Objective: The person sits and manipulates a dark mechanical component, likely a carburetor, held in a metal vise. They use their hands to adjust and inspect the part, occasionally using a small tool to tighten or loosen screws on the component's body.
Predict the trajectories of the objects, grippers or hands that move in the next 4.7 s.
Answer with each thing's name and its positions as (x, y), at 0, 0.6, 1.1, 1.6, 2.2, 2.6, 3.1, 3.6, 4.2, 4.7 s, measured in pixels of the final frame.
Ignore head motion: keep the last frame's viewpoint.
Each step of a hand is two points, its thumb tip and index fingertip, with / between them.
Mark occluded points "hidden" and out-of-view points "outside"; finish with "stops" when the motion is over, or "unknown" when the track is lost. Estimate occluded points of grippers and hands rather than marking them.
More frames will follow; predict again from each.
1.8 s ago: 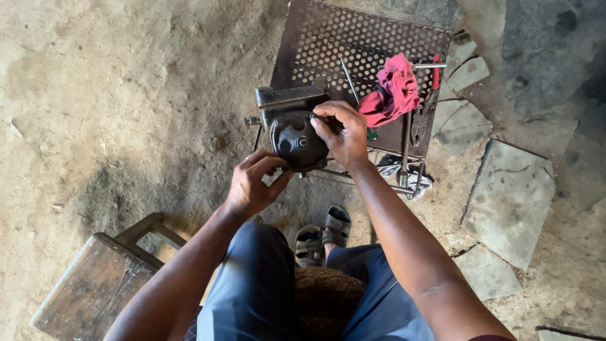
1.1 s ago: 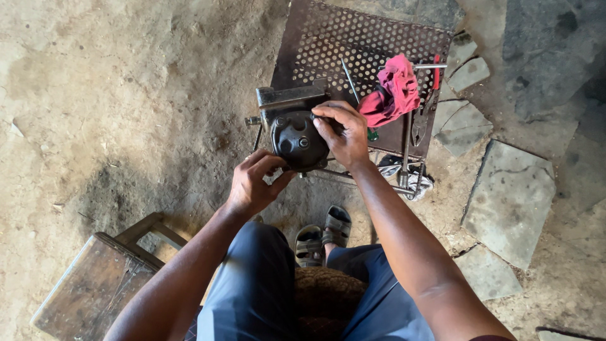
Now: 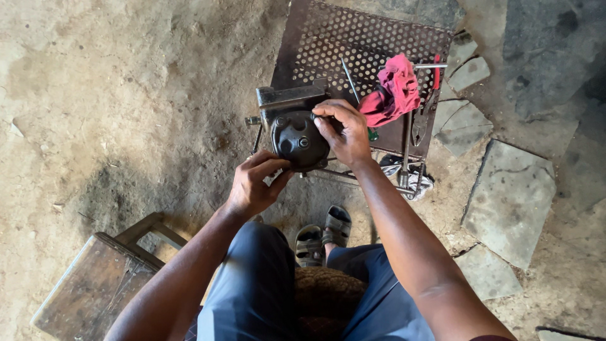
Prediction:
pink cloth rag: (394, 93) (394, 93) (394, 93) (394, 93) (394, 93) (394, 93) (394, 93) (400, 86) (417, 104) (432, 93)
left hand: (291, 173)/(288, 164) (287, 173)/(292, 165) (294, 174)/(286, 165) (291, 172)/(288, 163) (289, 170)/(290, 162) (292, 171)/(283, 164) (293, 169)/(290, 163) (289, 164)/(288, 156) (364, 73)/(389, 60) (419, 120)/(429, 82)
right hand: (318, 120)/(317, 112) (316, 119)/(319, 111) (316, 121)/(314, 110) (315, 119)/(318, 111) (315, 116)/(320, 111) (316, 116)/(320, 110) (314, 116)/(320, 110) (373, 108)/(399, 74) (434, 91)/(442, 79) (435, 93)/(446, 72)

